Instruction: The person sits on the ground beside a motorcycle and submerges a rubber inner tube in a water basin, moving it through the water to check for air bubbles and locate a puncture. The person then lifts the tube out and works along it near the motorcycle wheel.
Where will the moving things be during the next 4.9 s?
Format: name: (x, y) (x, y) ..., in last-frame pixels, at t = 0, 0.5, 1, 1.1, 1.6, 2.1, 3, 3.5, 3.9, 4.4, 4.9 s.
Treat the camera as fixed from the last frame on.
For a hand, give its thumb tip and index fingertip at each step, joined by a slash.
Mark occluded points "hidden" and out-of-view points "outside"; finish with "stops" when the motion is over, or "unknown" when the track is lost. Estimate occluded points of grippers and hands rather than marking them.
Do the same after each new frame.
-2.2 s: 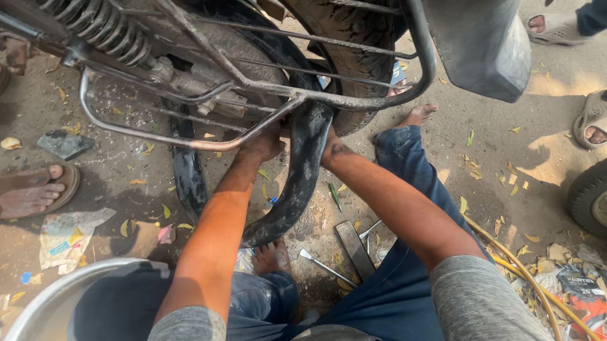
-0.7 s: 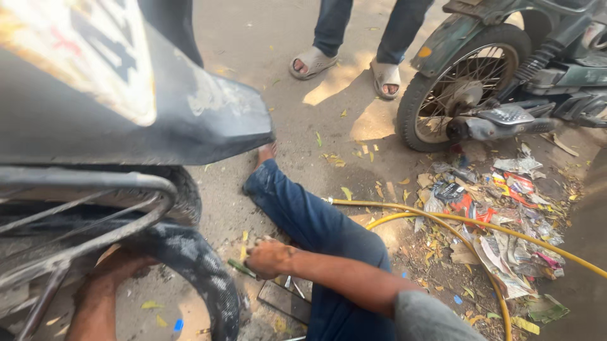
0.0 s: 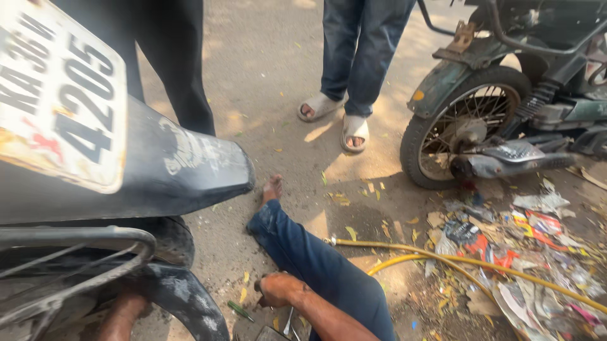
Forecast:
black rubber inner tube: (185, 298) (143, 281) (194, 317) (195, 320) (183, 321) (180, 328) outside outside outside outside outside
motorcycle wheel with black tire: (142, 248) (142, 248) (142, 248) (142, 248) (142, 248) (142, 248) (144, 202) (132, 211) (160, 197) (183, 183) (189, 180)
left hand: (162, 272)/(159, 262) (154, 256)/(153, 249) (163, 274)/(163, 269) (159, 275)/(159, 270) (162, 280)/(157, 274) (182, 274)/(161, 280) (151, 249)/(158, 251) (188, 270)/(166, 246) (157, 256)/(159, 250) (114, 288)/(117, 281) (117, 301)/(107, 286)

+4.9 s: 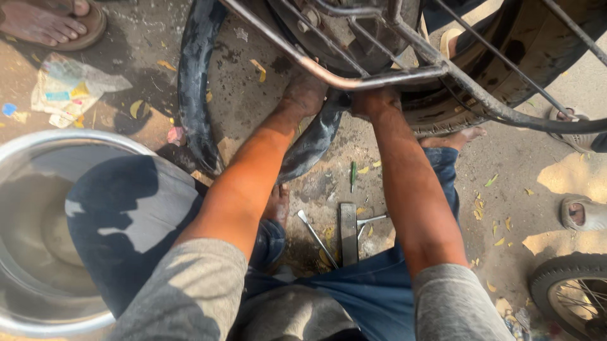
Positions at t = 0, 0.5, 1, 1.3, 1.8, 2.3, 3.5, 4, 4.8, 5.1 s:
black rubber inner tube: (318, 134) (322, 135) (318, 128) (319, 124) (321, 150) (315, 137) (489, 205) (433, 171) (380, 141) (399, 138)
motorcycle wheel with black tire: (455, 62) (492, 63) (491, 59) (504, 59) (477, 38) (490, 37) outside stops
left hand: (323, 79)/(328, 61) (337, 88)/(340, 72) (318, 101)/(312, 62) (330, 70)/(328, 59) (318, 126)/(321, 96) (325, 113)/(329, 105) (459, 174)/(499, 153) (373, 153)/(354, 152) (259, 10)/(255, 9) (235, 3)/outside
right hand: (357, 88)/(364, 79) (389, 100)/(393, 95) (317, 66)/(317, 62) (375, 88)/(377, 82) (344, 77)/(346, 68) (377, 102)/(380, 97) (485, 205)/(459, 170) (424, 148)/(425, 130) (404, 94)/(403, 85) (391, 135)/(405, 115)

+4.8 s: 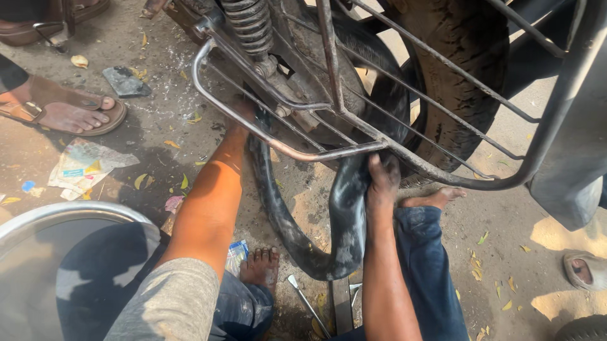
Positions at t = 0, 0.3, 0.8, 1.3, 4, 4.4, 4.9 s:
black rubber inner tube: (349, 204) (364, 201) (336, 205) (338, 205) hidden (342, 254) (349, 255)
left hand: (252, 100)/(249, 99) (232, 96)/(225, 87) (238, 108)/(198, 102) (335, 200)/(331, 198) unknown
right hand: (374, 162)/(374, 155) (367, 198)/(378, 180) (371, 189)/(358, 173) (413, 281)/(428, 278) outside outside outside

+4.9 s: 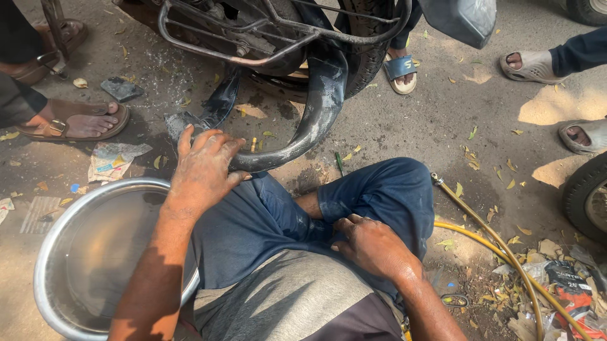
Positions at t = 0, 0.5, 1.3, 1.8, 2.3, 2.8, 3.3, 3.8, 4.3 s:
black rubber inner tube: (313, 123) (311, 129) (284, 99) stops
motorcycle wheel with black tire: (356, 47) (356, 47) outside outside outside outside outside outside outside
left hand: (248, 179)/(242, 140) (270, 216)/(255, 186) (277, 87)/(275, 82) (283, 84)/(283, 79) (285, 55)/(289, 44) (263, 52)/(264, 42) (280, 55)/(280, 43) (252, 49)/(249, 37) (278, 47)/(277, 40)
right hand: (336, 248)/(339, 228) (352, 228)/(355, 215) (320, 109)/(314, 97) (302, 100)/(300, 92) (360, 93)/(360, 89) (290, 97)/(290, 92) (335, 103)/(334, 100) (320, 101)/(320, 98) (322, 108)/(323, 106)

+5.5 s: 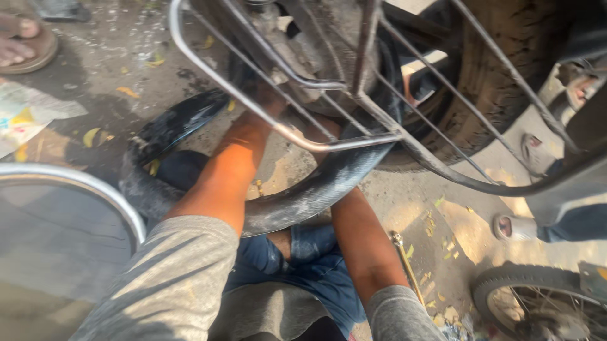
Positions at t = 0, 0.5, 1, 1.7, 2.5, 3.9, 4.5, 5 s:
motorcycle wheel with black tire: (469, 85) (478, 85) (444, 116) (453, 96) (471, 97) (469, 104) (422, 142) (359, 139)
left hand: (291, 72)/(287, 62) (316, 70)/(318, 57) (291, 110)/(290, 96) (306, 85)/(303, 71) (310, 51)/(317, 40) (325, 72)/(331, 61) unknown

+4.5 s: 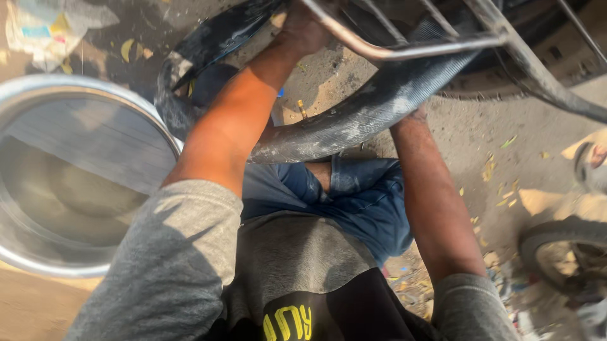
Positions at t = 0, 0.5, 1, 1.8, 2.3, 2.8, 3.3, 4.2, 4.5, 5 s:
motorcycle wheel with black tire: (512, 57) (424, 55) (371, 24) hidden hidden hidden hidden hidden hidden hidden
right hand: (403, 48)/(389, 52) (378, 49)/(396, 21) (314, 127)/(314, 116) (342, 116)/(359, 98) (330, 121)/(341, 106) (331, 116)/(350, 99) (330, 118)/(349, 99) (336, 123)/(352, 98) stops

